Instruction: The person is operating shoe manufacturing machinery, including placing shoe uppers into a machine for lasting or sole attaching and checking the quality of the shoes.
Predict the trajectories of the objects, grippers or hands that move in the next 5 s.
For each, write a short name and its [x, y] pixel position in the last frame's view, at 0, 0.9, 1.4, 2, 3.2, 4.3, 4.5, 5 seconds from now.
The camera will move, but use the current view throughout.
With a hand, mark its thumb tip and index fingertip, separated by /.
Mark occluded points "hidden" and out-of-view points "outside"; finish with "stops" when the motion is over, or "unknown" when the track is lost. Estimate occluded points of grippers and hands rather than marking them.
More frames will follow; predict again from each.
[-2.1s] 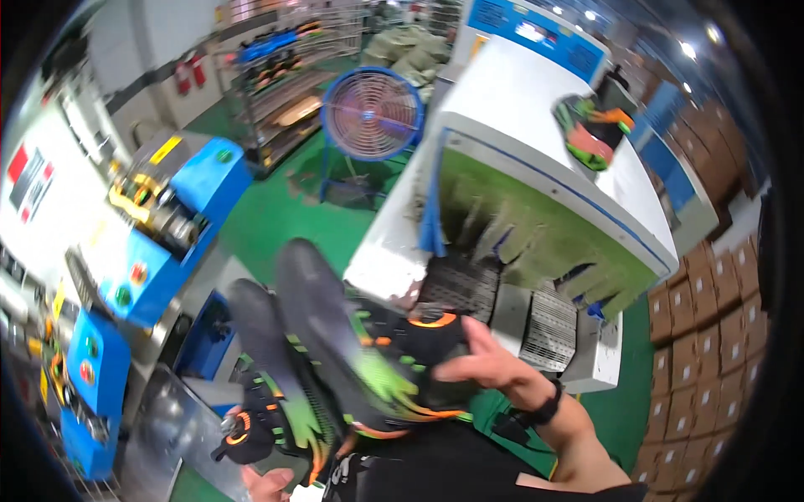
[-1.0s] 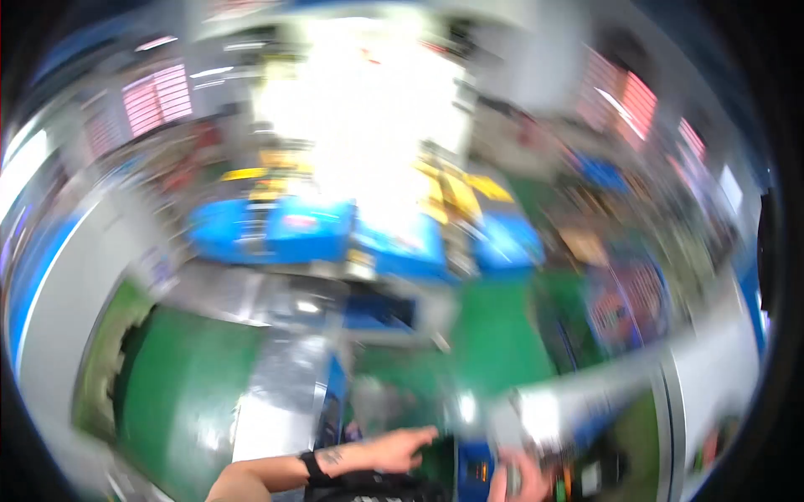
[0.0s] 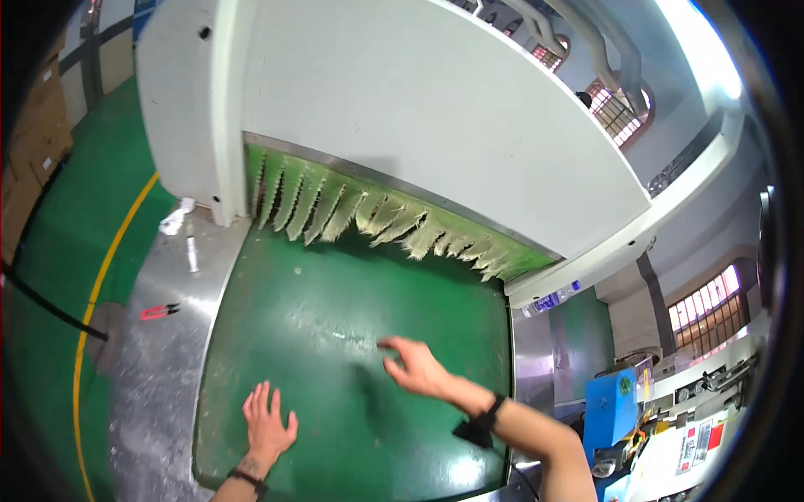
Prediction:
black and green sneaker: hidden [362, 257] outside hidden hidden outside stops
left hand: [289, 418]/[274, 393] [287, 422]/[274, 397] [401, 499]/[389, 465] unknown
right hand: [388, 362]/[384, 342] [363, 259]/[374, 247] outside unknown

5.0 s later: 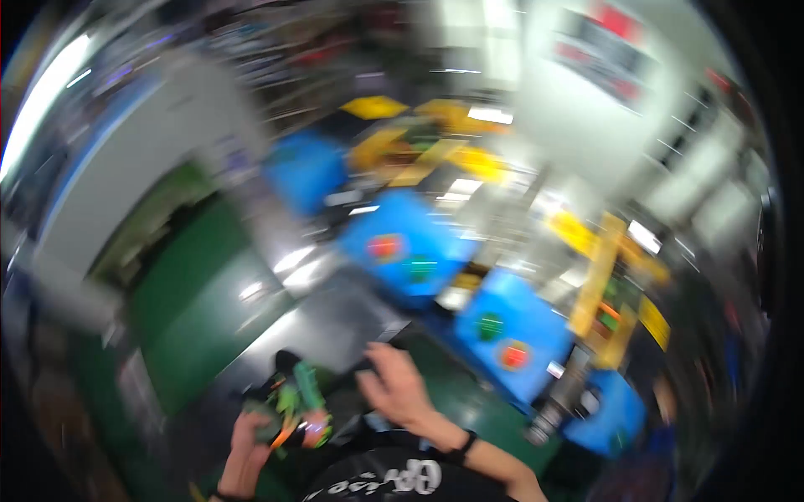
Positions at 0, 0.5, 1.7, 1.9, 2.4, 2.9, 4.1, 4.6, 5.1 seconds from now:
black, green and teal sneaker: [291, 404] [198, 422] hidden hidden [187, 406] stops
black and green sneaker: hidden hidden hidden hidden [200, 324] [193, 330] [404, 205] [410, 152] [413, 149]
black and green sneaker: [401, 144] [401, 144] [401, 144] [401, 144] [401, 144] [401, 144] [391, 117] [230, 252] [260, 280]
left hand: [264, 421]/[264, 409] [216, 442]/[194, 432] [193, 347]/[189, 338] [193, 345]/[188, 335] [196, 328]/[208, 334] [181, 353]/[215, 331] [372, 124]/[387, 110] [216, 294]/[213, 285] [235, 313]/[243, 311]
right hand: [368, 376]/[376, 351] [381, 366]/[382, 359] [186, 193]/[183, 190] [185, 208]/[178, 210] [206, 317]/[215, 305] [214, 381]/[238, 339] [419, 227]/[438, 222] [411, 149]/[431, 149] [409, 140]/[430, 141]

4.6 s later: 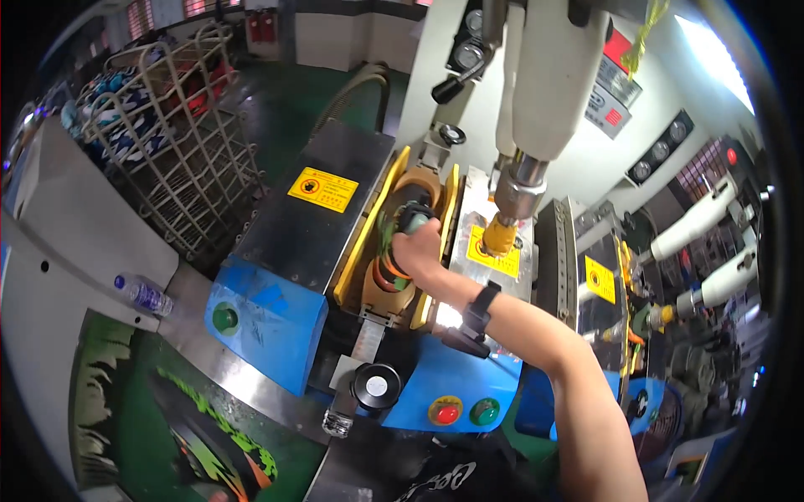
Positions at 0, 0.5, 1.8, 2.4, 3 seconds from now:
black and green sneaker: [216, 442] [270, 456] hidden outside hidden
left hand: [238, 496]/[224, 486] [268, 499]/[270, 487] unknown
right hand: [403, 234]/[426, 225] [397, 221]/[421, 214] outside outside unknown

